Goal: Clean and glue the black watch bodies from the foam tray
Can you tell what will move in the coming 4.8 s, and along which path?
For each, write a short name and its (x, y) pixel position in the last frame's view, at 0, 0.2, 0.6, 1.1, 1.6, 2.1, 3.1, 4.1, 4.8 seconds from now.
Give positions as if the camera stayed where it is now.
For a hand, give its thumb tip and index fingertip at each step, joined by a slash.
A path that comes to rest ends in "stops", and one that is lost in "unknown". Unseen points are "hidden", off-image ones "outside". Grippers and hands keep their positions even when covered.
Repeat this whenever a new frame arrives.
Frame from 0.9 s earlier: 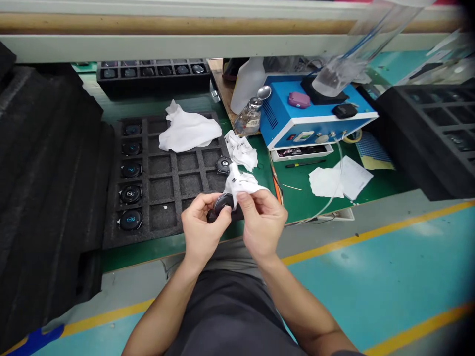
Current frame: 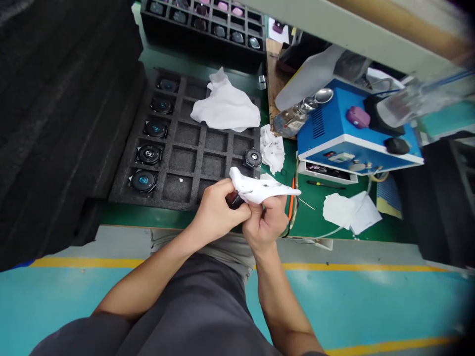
black round watch body: (235, 200) (242, 202) (241, 192) (239, 193) (236, 194) (229, 184) (200, 159) (191, 164) (200, 163)
stained white cleaning cloth: (256, 189) (262, 185) (282, 183) (274, 186) (266, 175) (285, 174) (231, 187) stops
thin wooden toothpick: (307, 204) (307, 204) (307, 204) (307, 204) (307, 204) (308, 200) (310, 191) (301, 204) (283, 198)
left hand: (246, 205)/(252, 199) (247, 208)/(251, 199) (247, 199)/(239, 171) (245, 198)/(241, 164) (242, 198)/(234, 158) (232, 189)/(214, 156) (211, 164)/(191, 150) (194, 164)/(187, 158) (208, 164)/(193, 156)
right hand: (253, 201)/(251, 207) (274, 190)/(271, 190) (313, 185)/(306, 186) (283, 198)/(280, 199) (293, 185)/(286, 184) (334, 170)/(323, 174) (317, 194)/(313, 197) (304, 206)/(304, 205) (286, 203)/(282, 203)

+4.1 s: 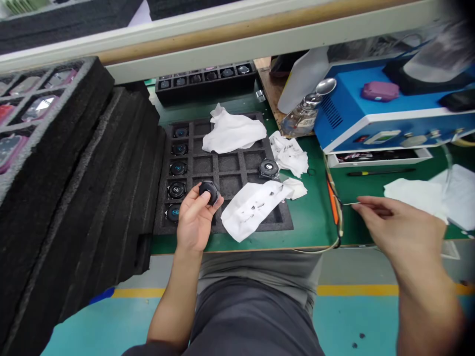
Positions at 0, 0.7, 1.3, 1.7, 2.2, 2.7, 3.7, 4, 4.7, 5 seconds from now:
black round watch body: (209, 193) (216, 190) (221, 192) (225, 193) (226, 195) (252, 206) (260, 210) (260, 211) (258, 210) (256, 208)
stained white cleaning cloth: (252, 208) (252, 208) (252, 208) (252, 208) (258, 201) (262, 198) (262, 194) (261, 194) (261, 195) (266, 198)
thin wooden toothpick: (352, 204) (318, 203) (303, 192) (298, 196) (316, 180) (286, 204) hidden hidden hidden (302, 205)
left hand: (210, 193)/(205, 188) (221, 191)/(209, 186) (227, 193)/(213, 185) (231, 193)/(218, 186) (232, 193)/(217, 186) (262, 206)/(241, 201) (269, 209)/(252, 202) (269, 209)/(253, 203) (263, 207)/(252, 200) (263, 205)/(249, 198)
right hand: (357, 205)/(357, 204) (319, 209)/(316, 209) (302, 196)/(294, 184) (301, 200)/(293, 189) (309, 185)/(300, 183) (290, 210)/(283, 211) (287, 214)/(279, 216) (286, 214)/(280, 216) (286, 216)/(280, 219) (305, 207)/(300, 209)

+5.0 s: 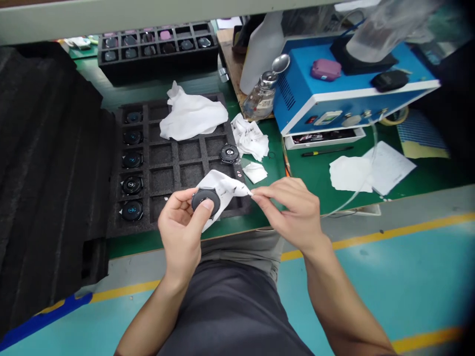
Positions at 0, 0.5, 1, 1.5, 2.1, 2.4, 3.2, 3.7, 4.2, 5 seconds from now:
black round watch body: (206, 202) (216, 208) (233, 197) (234, 197) (232, 197) (231, 195) (231, 196) (225, 195) (213, 193) (122, 212)
stained white cleaning cloth: (222, 189) (227, 185) (233, 181) (234, 178) (231, 178) (229, 177) (227, 178) (244, 183) (239, 187) (217, 200)
thin wooden toothpick: (252, 194) (270, 183) (263, 193) hidden hidden hidden hidden (274, 176) (319, 176) (317, 174)
left hand: (211, 198)/(200, 192) (223, 205)/(210, 198) (239, 194)/(224, 189) (242, 192)/(226, 188) (240, 193)/(226, 189) (238, 192)/(225, 190) (237, 194)/(223, 189) (232, 190)/(219, 187) (214, 190)/(202, 185) (119, 208)/(131, 196)
right hand: (257, 194)/(252, 197) (276, 188)/(271, 176) (272, 195)/(264, 194) (261, 201)/(255, 202) (257, 201)/(249, 202) (257, 197)/(250, 198) (261, 199)/(249, 203) (284, 181)/(278, 181) (322, 176)/(319, 169) (207, 224)/(210, 236)

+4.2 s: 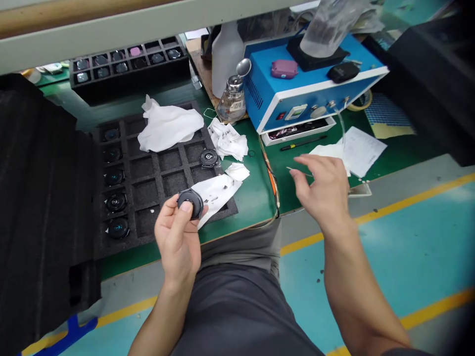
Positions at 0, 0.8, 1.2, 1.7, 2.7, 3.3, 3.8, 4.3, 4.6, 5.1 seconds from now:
black round watch body: (190, 204) (101, 236) (166, 224) (174, 217) (149, 209) (145, 206) (148, 205) (144, 206) (163, 203) (188, 197)
stained white cleaning cloth: (215, 194) (195, 210) (204, 210) (200, 198) (212, 132) (211, 193) (216, 190) (201, 203) (210, 199) (188, 175)
left hand: (189, 201)/(180, 197) (95, 233)/(110, 217) (169, 223)/(157, 218) (180, 218)/(165, 219) (153, 208)/(146, 204) (149, 204)/(141, 199) (152, 203)/(142, 198) (148, 205)/(139, 196) (166, 202)/(158, 195) (198, 198)/(190, 192)
right hand: (297, 171)/(295, 165) (192, 234)/(198, 245) (203, 231)/(206, 229) (195, 220)/(194, 221) (229, 131)/(228, 134) (240, 195)/(239, 199) (245, 161)/(245, 167) (214, 206)/(217, 204) (224, 194)/(232, 199) (202, 194)/(198, 193)

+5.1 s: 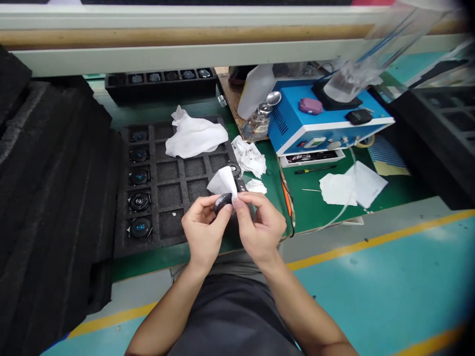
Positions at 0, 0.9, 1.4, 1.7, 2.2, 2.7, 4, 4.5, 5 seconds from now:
black round watch body: (223, 204) (223, 217) (222, 214) (221, 220) (223, 213) (221, 211) (220, 208) (218, 215) (219, 218)
stained white cleaning cloth: (225, 183) (222, 198) (238, 193) (227, 200) (269, 186) (233, 197) (246, 190) (235, 203) (228, 204)
left hand: (233, 206)/(224, 199) (233, 213)/(232, 213) (229, 210)/(231, 200) (231, 213)/(235, 206) (230, 211)/(225, 208) (228, 210)/(224, 204) (229, 211)/(222, 207) (229, 212)/(230, 204) (230, 214)/(233, 204)
right hand: (238, 203)/(236, 201) (234, 210)/(234, 213) (256, 203)/(255, 202) (243, 214)/(239, 214) (296, 188)/(286, 185) (249, 206)/(244, 202) (267, 185)/(262, 185) (252, 209)/(246, 206) (246, 212)/(239, 214)

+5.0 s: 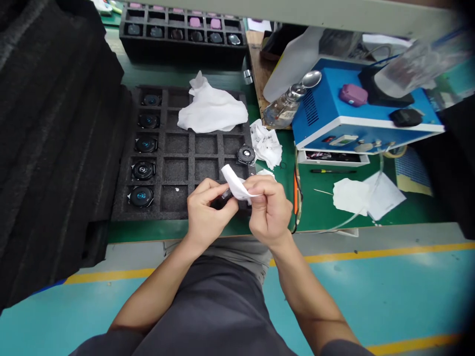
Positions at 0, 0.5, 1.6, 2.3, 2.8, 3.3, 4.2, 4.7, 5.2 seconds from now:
black round watch body: (223, 199) (226, 194) (224, 187) (217, 198) (226, 188) (222, 193) (187, 186) (187, 184) (225, 177)
stained white cleaning cloth: (237, 184) (253, 186) (247, 185) (223, 186) (263, 183) (244, 187) (253, 174) (218, 179) (218, 179)
left hand: (235, 197)/(241, 186) (235, 197)/(240, 183) (234, 192)/(227, 183) (233, 197)/(235, 191) (233, 193)/(225, 187) (229, 193)/(232, 183) (196, 189)/(190, 171) (195, 187)/(184, 177) (239, 180)/(228, 167)
right hand: (255, 195)/(248, 196) (273, 189)/(267, 187) (273, 185)/(263, 184) (242, 195)/(235, 196) (290, 179)/(280, 181) (257, 194)/(251, 191) (276, 158)/(268, 161) (264, 184)/(261, 177) (370, 201)/(368, 192)

